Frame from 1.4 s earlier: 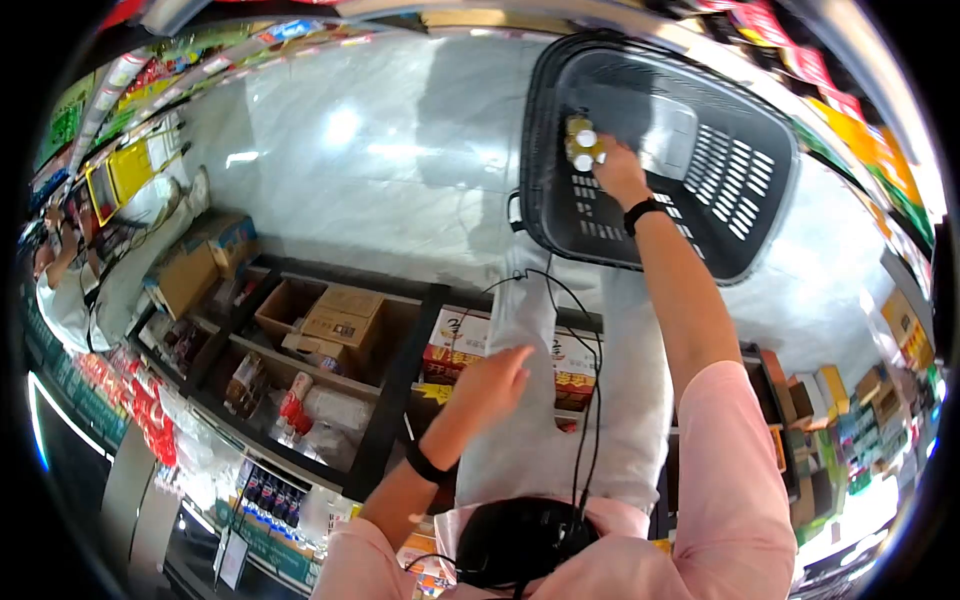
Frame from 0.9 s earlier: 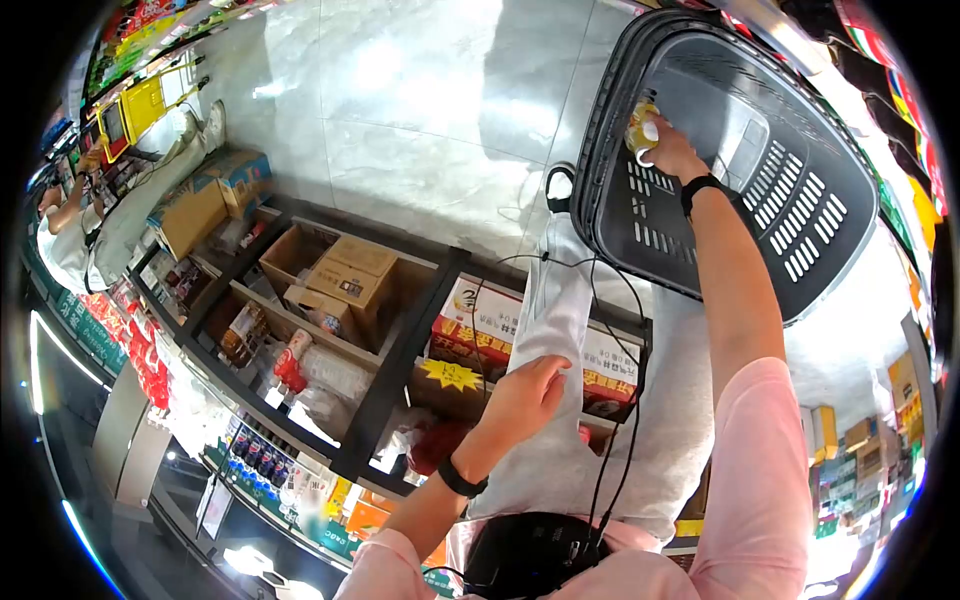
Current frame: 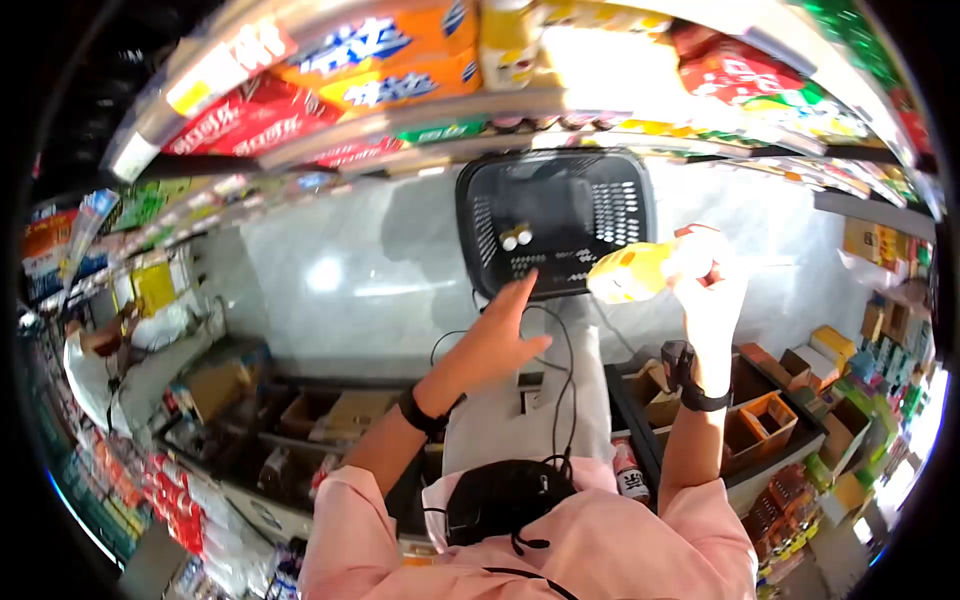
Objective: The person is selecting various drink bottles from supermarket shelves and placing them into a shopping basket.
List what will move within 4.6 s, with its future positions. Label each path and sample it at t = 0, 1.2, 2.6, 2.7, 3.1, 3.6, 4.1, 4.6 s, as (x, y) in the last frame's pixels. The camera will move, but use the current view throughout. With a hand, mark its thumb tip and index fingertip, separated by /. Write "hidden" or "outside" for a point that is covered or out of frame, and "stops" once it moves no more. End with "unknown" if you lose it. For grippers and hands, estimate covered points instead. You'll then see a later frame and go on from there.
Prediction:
white-capped yellow juice bottle: (642, 268) (645, 50) hidden hidden hidden hidden (567, 41) (567, 41)
white-capped yellow juice bottle: (523, 234) (523, 234) (523, 234) (523, 234) (525, 231) (528, 247) (617, 267) (623, 239)
left hand: (541, 337)/(535, 277) (599, 94)/(583, 45) (427, 314)/(424, 324) (439, 344)/(438, 338) (480, 362)/(489, 354) (470, 334)/(482, 329) (568, 298)/(591, 243) (605, 286)/(624, 248)
right hand: (664, 259)/(677, 232) (615, 67)/(635, 43) (590, 236)/(589, 234) (554, 249)/(558, 242) (521, 240)/(519, 223) (529, 246)/(525, 231) (664, 262)/(672, 229) (660, 243)/(669, 199)

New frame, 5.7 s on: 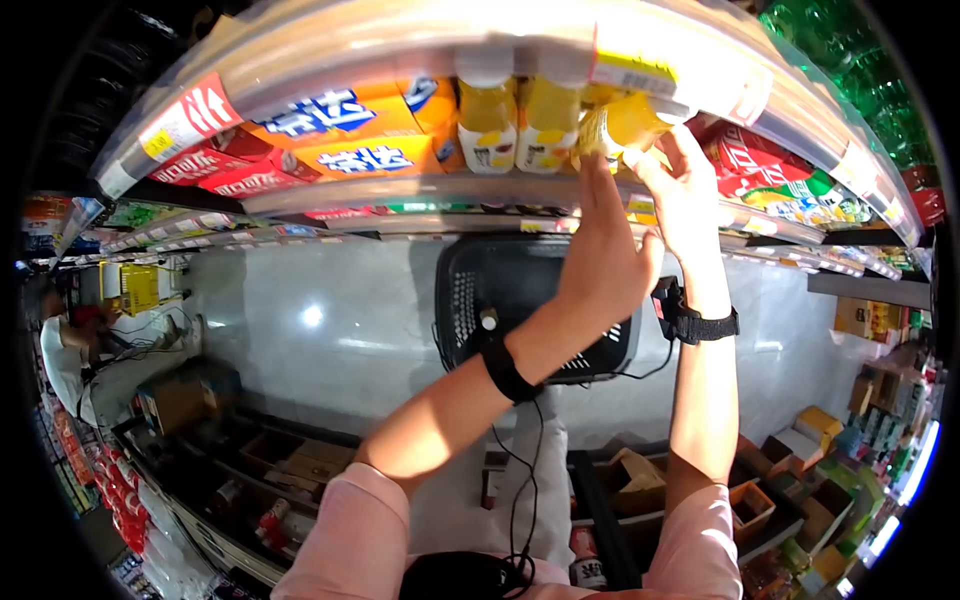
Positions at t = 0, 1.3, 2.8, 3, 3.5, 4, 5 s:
white-capped yellow juice bottle: (627, 126) hidden (603, 138) stops
white-capped yellow juice bottle: (489, 318) (478, 310) outside outside (653, 499) (741, 247) (645, 149)
left hand: (635, 214)/(591, 139) (435, 419)/(435, 414) outside/(601, 565) outside/(577, 559) (564, 554)/(597, 468) (721, 244)/(739, 207) (644, 170)/(652, 155)
right hand: (636, 145)/(644, 102) (479, 326)/(482, 301) unknown

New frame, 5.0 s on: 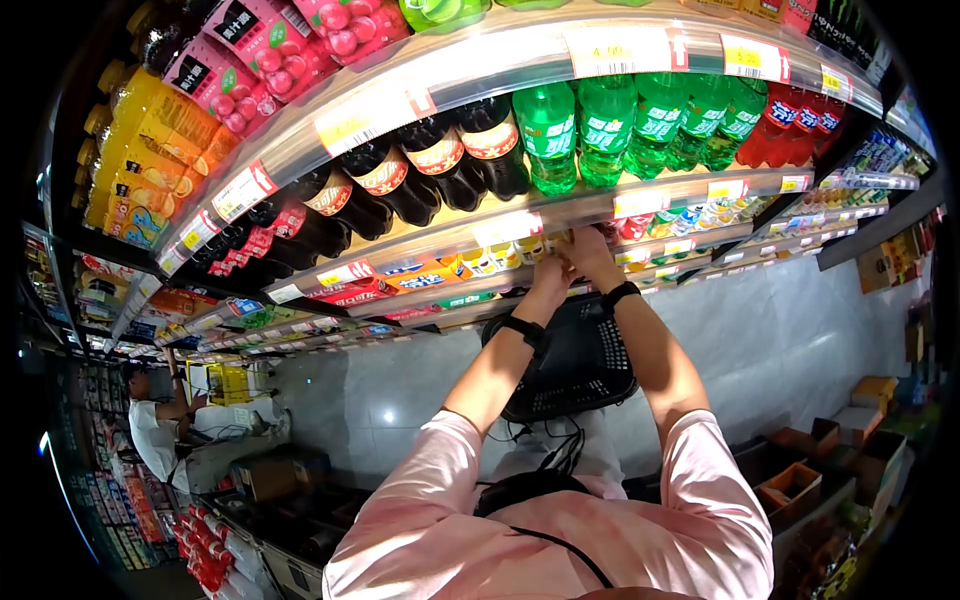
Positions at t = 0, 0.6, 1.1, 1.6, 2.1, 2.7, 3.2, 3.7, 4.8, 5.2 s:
yellow-capped Minute Maid orange bottle: (158, 147) (158, 147) (158, 147) (158, 147) (154, 150) (99, 249) (307, 416) (343, 455) (366, 460) (394, 445)
left hand: (563, 252)/(566, 241) (560, 299)/(564, 296) (377, 409)/(383, 415) (105, 288)/(107, 273) (80, 173)/(78, 171) unknown
right hand: (555, 239)/(565, 226) (564, 263)/(569, 246) (531, 382)/(535, 411) (166, 335)/(152, 286) (156, 256)/(140, 187) (115, 333)/(77, 279) (302, 511)/(293, 463) (348, 544)/(333, 488) (386, 568)/(369, 499) (412, 554)/(379, 498)

